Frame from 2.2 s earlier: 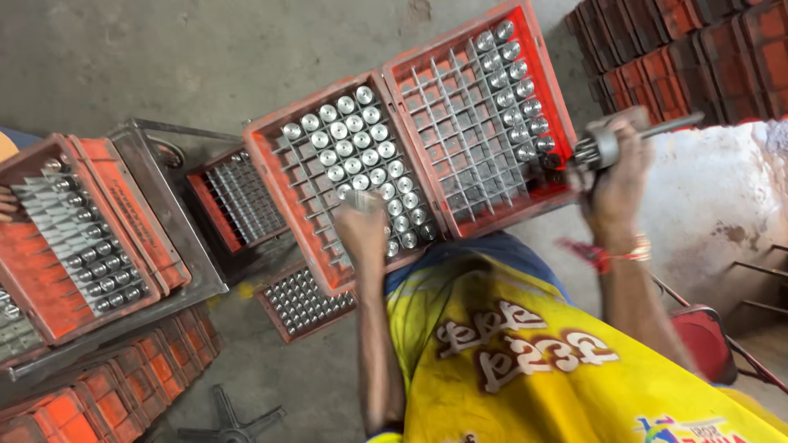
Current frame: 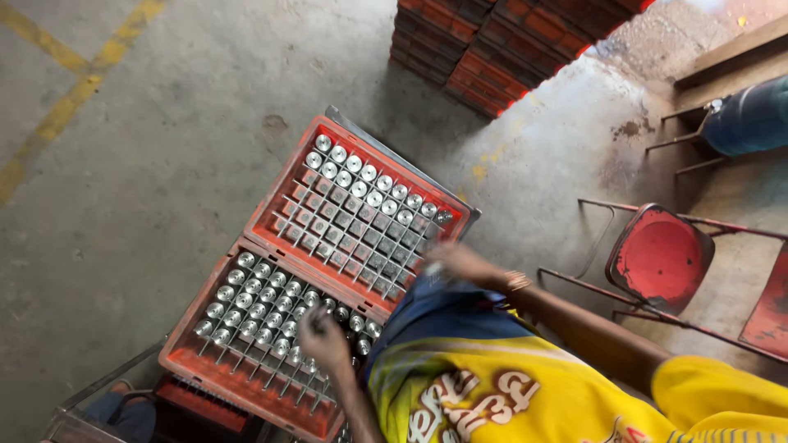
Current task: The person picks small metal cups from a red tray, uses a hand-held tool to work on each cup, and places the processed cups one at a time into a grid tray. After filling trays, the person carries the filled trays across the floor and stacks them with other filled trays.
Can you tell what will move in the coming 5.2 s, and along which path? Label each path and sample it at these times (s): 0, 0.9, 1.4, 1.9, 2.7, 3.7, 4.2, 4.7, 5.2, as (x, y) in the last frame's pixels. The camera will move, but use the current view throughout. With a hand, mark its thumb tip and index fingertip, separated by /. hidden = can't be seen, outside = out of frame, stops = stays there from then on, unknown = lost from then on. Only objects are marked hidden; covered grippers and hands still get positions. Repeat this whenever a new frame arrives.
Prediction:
metal hand tool with round head and rod: (436, 268) (416, 249) (363, 336) (426, 184) (493, 211) (397, 308) (372, 335) (449, 167) (524, 197)
small shiny metal cup: (404, 217) (334, 345) (373, 341) (283, 347) (239, 347) stops
small shiny metal cup: (389, 207) (389, 207) (389, 207) (389, 207) (389, 207) (372, 340) (374, 344) (268, 354) (263, 355)
left hand: (323, 314)/(318, 305) (357, 316)/(341, 316) (383, 322)/(380, 324) (295, 335)/(277, 344) (399, 217)/(384, 198) (379, 313)/(373, 328) (398, 331)/(395, 327) (280, 343)/(260, 352) (267, 328)/(255, 325)
right hand: (431, 266)/(420, 272) (410, 244)/(404, 249) (357, 345)/(358, 336) (428, 168)/(422, 182) (500, 195)/(492, 205) (389, 303)/(389, 306) (367, 336)/(377, 336) (457, 147)/(449, 159) (530, 183)/(518, 194)

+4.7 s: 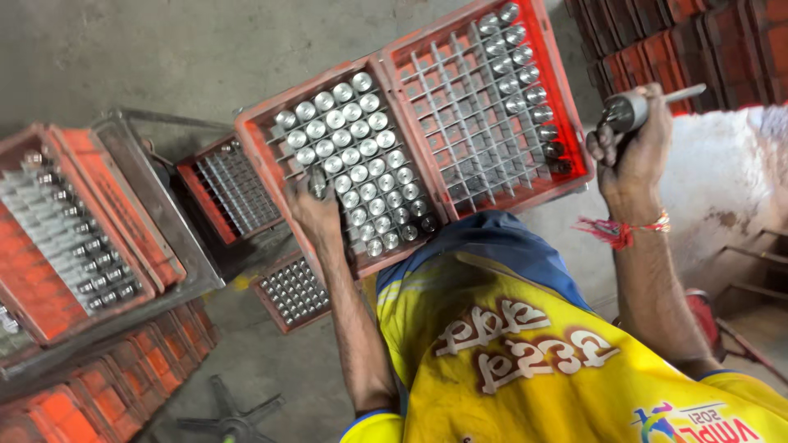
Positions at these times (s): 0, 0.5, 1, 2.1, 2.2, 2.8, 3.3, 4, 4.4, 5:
metal hand tool with round head and rod: (625, 112) (653, 193) (644, 182) (571, 180) (569, 181) (528, 190) (471, 221) (604, 142) (615, 192) (617, 171)
small shiny metal cup: (515, 105) (515, 105) (515, 105) (469, 138) (463, 148) (468, 219) (458, 241) (319, 204) (322, 194) (322, 194)
small shiny metal cup: (507, 85) (507, 85) (507, 85) (507, 85) (507, 85) (507, 85) (507, 85) (507, 85) (507, 85) (432, 153)
left hand: (331, 183)/(310, 178) (333, 159)/(327, 149) (498, 120)/(500, 98) (465, 151)/(457, 128) (455, 163)/(449, 140) (488, 213)/(471, 221) (486, 258)/(495, 237) (326, 203)/(309, 198) (494, 120)/(490, 90) (408, 143)/(413, 134)
right hand: (655, 94)/(633, 103) (669, 184)/(651, 187) (667, 172)/(646, 176) (589, 169)/(565, 178) (588, 169)/(565, 177) (532, 175)/(525, 184) (465, 227)/(461, 219) (633, 116)/(613, 129) (635, 181)/(620, 184) (633, 159)/(615, 163)

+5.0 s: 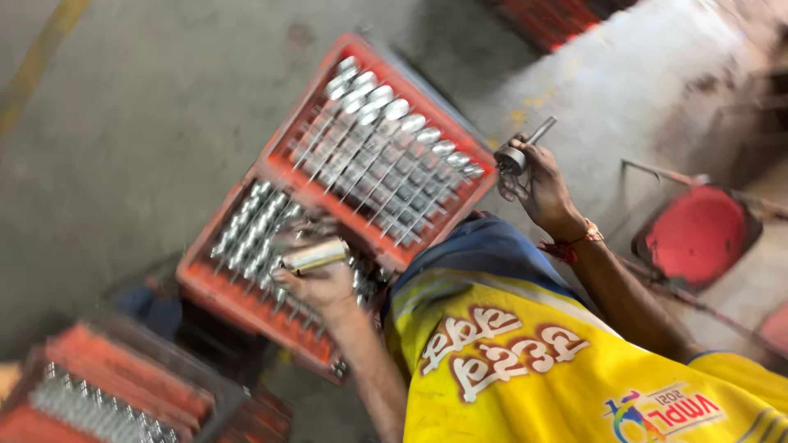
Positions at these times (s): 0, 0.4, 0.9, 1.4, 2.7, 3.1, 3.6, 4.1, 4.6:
metal hand tool with round head and rod: (512, 159) (387, 257) (372, 269) (508, 118) (523, 139) (412, 230) (382, 321) (383, 320) (388, 298)
small shiny metal cup: (315, 256) (362, 288) (373, 277) (293, 307) (295, 299) stops
small shiny metal cup: (368, 114) (368, 114) (368, 114) (368, 114) (351, 155) (382, 286) (383, 336) (390, 333) (394, 309)
left hand: (299, 249)/(306, 231) (376, 263)/(369, 276) (388, 261)/(378, 260) (305, 297)/(290, 304) (353, 169)/(337, 155) (414, 265)/(384, 246) (422, 313)/(375, 286) (431, 314)/(368, 272) (430, 300)/(397, 270)
right hand: (520, 142)/(507, 151) (380, 257)/(385, 260) (370, 250)/(374, 248) (519, 94)/(507, 112) (527, 122)/(520, 127) (408, 224)/(405, 226) (374, 327)/(371, 313) (378, 322)/(379, 313) (384, 300)/(383, 293)

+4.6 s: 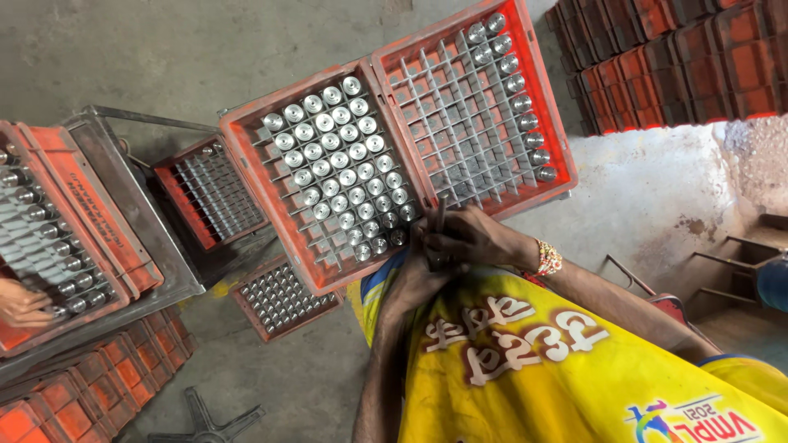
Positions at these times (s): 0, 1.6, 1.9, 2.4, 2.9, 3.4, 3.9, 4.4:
metal hand tool with round head and rod: (437, 244) (629, 199) (598, 180) (465, 207) (542, 170) (557, 173) (593, 187) (617, 185)
small shiny metal cup: (435, 258) (329, 228) stops
small shiny metal cup: (483, 54) (472, 63) (445, 142) (453, 227) (373, 248) (333, 248) hidden hidden
left hand: (466, 268)/(447, 227) (457, 79)/(453, 51) (438, 147)/(427, 135) (471, 230)/(464, 214) (390, 245)/(372, 239) (335, 245)/(330, 240) (449, 74)/(456, 49) (440, 78)/(437, 49)
right hand: (436, 242)/(431, 239) (643, 186)/(634, 190) (605, 177)/(598, 169) (461, 210)/(465, 207) (561, 154)/(544, 159) (576, 152)/(563, 159) (606, 174)/(597, 179) (632, 174)/(621, 178)

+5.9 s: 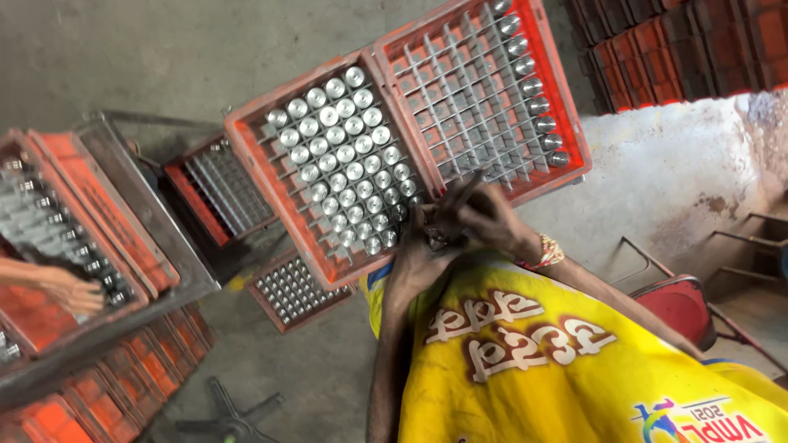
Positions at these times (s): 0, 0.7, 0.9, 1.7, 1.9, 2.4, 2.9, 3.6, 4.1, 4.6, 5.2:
metal hand tool with round head and rod: (449, 219) (575, 143) (597, 158) (624, 195) (591, 187) (489, 203) (476, 207) (581, 122) (581, 165) (621, 164) (591, 189)
small shiny metal cup: (435, 240) (355, 261) stops
small shiny metal cup: (558, 159) (558, 159) (558, 159) (561, 168) (503, 196) (463, 218) (463, 227) (342, 274) (332, 270) (330, 272) (337, 263)
left hand: (455, 244)/(439, 217) (361, 251)/(356, 247) (438, 209)/(430, 193) (542, 185)/(555, 158) (526, 209)/(513, 190) (486, 220)/(471, 204) (481, 228)/(473, 217) (351, 272)/(329, 265) (334, 277)/(318, 271) (336, 269)/(320, 262) (429, 224)/(429, 216)
right hand: (462, 208)/(458, 202) (596, 118)/(581, 128) (612, 142)/(606, 148) (638, 183)/(628, 187) (603, 173)/(592, 178) (488, 203)/(486, 202) (475, 192)/(474, 201) (597, 101)/(589, 114) (595, 148)/(587, 154) (639, 149)/(625, 156) (610, 182)/(598, 182)

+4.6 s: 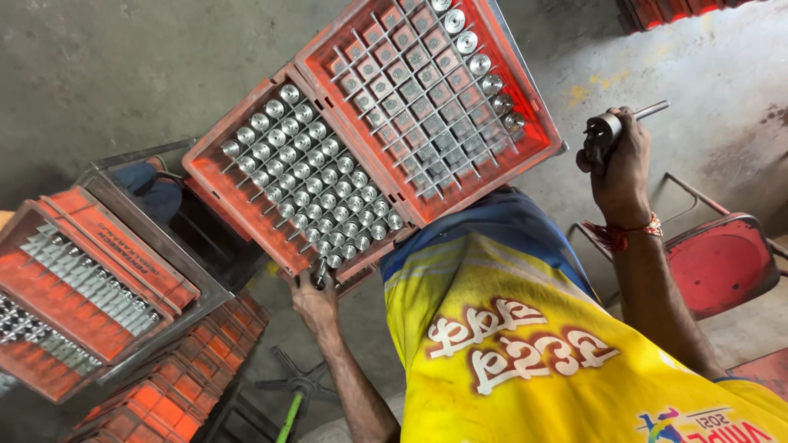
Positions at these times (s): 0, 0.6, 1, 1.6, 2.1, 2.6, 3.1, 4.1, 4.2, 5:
metal hand tool with round head and rod: (605, 128) (568, 164) (520, 204) (601, 106) (572, 132) (500, 172) (425, 213) (599, 56) (709, 13) (639, 110)
small shiny metal cup: (513, 122) (513, 122) (513, 122) (513, 122) (521, 124) (410, 198) (404, 234) (331, 275) (305, 286) (312, 263)
left hand: (327, 270)/(311, 265) (393, 227)/(393, 218) (460, 181)/(462, 160) (521, 128)/(522, 106) (521, 132)/(520, 106) (447, 185)/(432, 195) (439, 221)/(441, 207) (363, 257)/(347, 259) (327, 267)/(302, 261) (330, 233)/(310, 236)
right hand: (625, 107)/(609, 117) (590, 154)/(576, 155) (541, 195)/(523, 189) (623, 94)/(595, 94) (604, 111)/(573, 123) (508, 154)/(491, 161) (414, 213)/(421, 206) (595, 55)/(570, 64) outside (661, 94)/(643, 100)

